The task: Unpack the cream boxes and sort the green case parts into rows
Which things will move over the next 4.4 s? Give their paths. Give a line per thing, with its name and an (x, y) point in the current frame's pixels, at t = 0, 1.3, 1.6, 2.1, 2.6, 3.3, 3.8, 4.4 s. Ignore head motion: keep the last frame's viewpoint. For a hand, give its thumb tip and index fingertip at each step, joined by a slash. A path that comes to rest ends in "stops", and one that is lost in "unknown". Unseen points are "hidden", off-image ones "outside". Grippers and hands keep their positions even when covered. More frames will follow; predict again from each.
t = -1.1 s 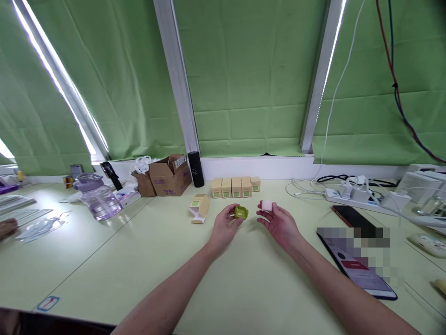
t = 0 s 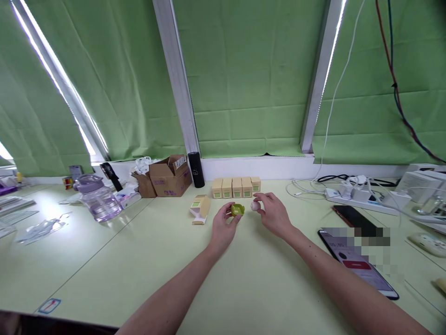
green plastic case lid: (238, 209) (248, 215) (251, 216) (252, 216) (254, 218) (253, 218) stops
left hand: (241, 215)/(235, 204) (254, 223)/(244, 212) (255, 221)/(248, 216) (246, 216)/(243, 208) (246, 221)/(248, 214) (244, 218)/(247, 217) (245, 220)/(245, 222) (245, 221)/(246, 223)
right hand: (262, 209)/(252, 197) (250, 225)/(251, 208) (253, 223)/(252, 210) (253, 224)/(254, 210) (253, 226)/(252, 211) (252, 226)/(249, 209) (251, 227)/(247, 212) (250, 228)/(246, 214)

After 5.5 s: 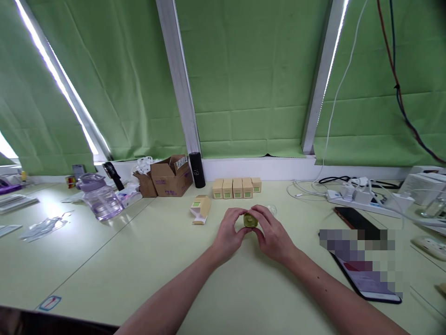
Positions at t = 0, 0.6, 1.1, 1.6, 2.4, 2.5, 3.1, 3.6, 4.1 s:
green plastic case lid: (250, 221) (251, 224) (251, 225) (251, 224) (249, 222) (249, 222) (249, 220) (248, 220) (236, 210)
left hand: (249, 227)/(250, 214) (250, 230)/(254, 219) (249, 229)/(255, 219) (249, 228)/(254, 217) (247, 227)/(252, 217) (246, 227)/(251, 217) (245, 226)/(250, 216) (245, 226)/(250, 216) (233, 217)/(234, 205)
right hand: (258, 226)/(247, 210) (258, 224)/(250, 225) stops

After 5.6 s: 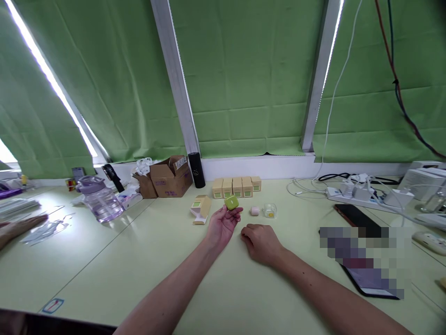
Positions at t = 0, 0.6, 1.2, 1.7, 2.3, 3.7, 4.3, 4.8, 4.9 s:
cream box with green label: (256, 184) (256, 184) (256, 184) (256, 184) (256, 184) (261, 185) (261, 181) (243, 222) (244, 225)
left hand: (228, 205)/(232, 207) (226, 205)/(229, 209) (231, 211)/(225, 218) (235, 206)/(234, 202) (255, 191)/(253, 179) (258, 192)/(261, 183) (257, 181)/(255, 171) (240, 221)/(242, 210) (240, 224)/(242, 214)
right hand: (246, 237)/(245, 241) (247, 237)/(245, 240) (247, 236)/(245, 240) (247, 237)/(245, 240) (247, 237)/(246, 240) (246, 237)/(246, 239) (247, 235)/(246, 237) (259, 226)/(261, 230) (258, 228)/(261, 231)

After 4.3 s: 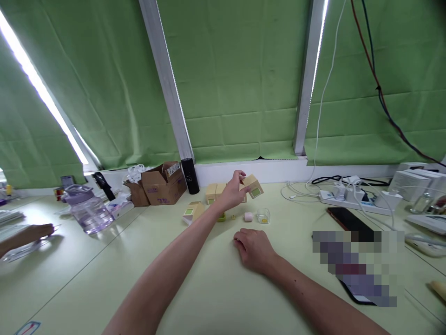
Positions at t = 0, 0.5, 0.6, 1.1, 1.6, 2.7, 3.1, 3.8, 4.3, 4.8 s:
cream box with green label: (253, 187) (235, 230) (236, 233) (236, 233) (236, 232) (239, 234) (239, 233) (238, 227) stops
left hand: (249, 187)/(247, 177) (231, 229)/(233, 218) (231, 233)/(234, 222) (219, 232)/(227, 216) (224, 234)/(231, 226) (228, 237)/(230, 225) (237, 244)/(235, 225) (236, 235)/(233, 220) (234, 232)/(240, 226) (234, 235)/(244, 227)
right hand: (240, 243)/(239, 246) (252, 233)/(255, 238) (252, 235)/(254, 239) (251, 236)/(254, 240) (251, 238)/(254, 242) (256, 233)/(250, 228) (258, 233)/(256, 237) (256, 226)/(253, 222) (249, 235)/(246, 224) (250, 238)/(245, 224)

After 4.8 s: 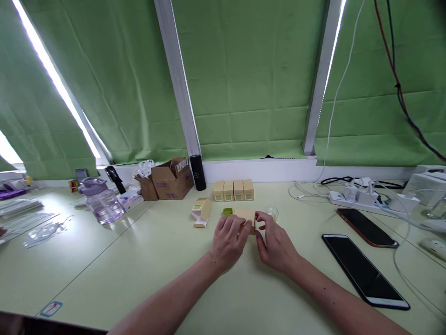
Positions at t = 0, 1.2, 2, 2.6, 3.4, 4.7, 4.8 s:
cream box with green label: (248, 221) (252, 227) (251, 229) (250, 229) (249, 225) (239, 210) (235, 207)
clear case with green lid: hidden hidden hidden (251, 226) (251, 226) (267, 219) (266, 221)
left hand: (243, 230)/(253, 222) (248, 236)/(249, 223) (249, 236)/(247, 213) (250, 239)/(247, 213) (248, 238)/(249, 213) (235, 222)/(233, 199) (234, 219)/(228, 197)
right hand: (259, 234)/(254, 220) (273, 214)/(271, 204) (271, 222)/(258, 213) (264, 227)/(263, 232) (263, 227)/(255, 225) (272, 209)/(273, 213) (270, 210)/(272, 215)

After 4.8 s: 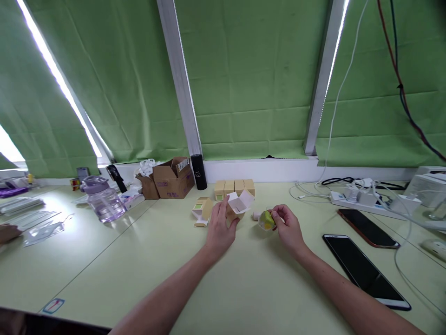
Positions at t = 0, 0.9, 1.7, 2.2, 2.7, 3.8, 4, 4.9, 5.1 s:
cream box with green label: (236, 207) (240, 212) (252, 217) stops
clear case with green lid: (267, 221) (260, 233) stops
left hand: (236, 218)/(230, 197) (233, 212)/(236, 206) (241, 214)/(241, 209) (250, 227)/(247, 207) (251, 226)/(248, 208) (248, 233)/(247, 209) (248, 226)/(247, 208) (251, 227)/(248, 208) (254, 227)/(249, 208)
right hand: (272, 210)/(273, 214) (262, 224)/(259, 222) (260, 218)/(257, 217) (262, 215)/(258, 213) (258, 217)/(257, 214) stops

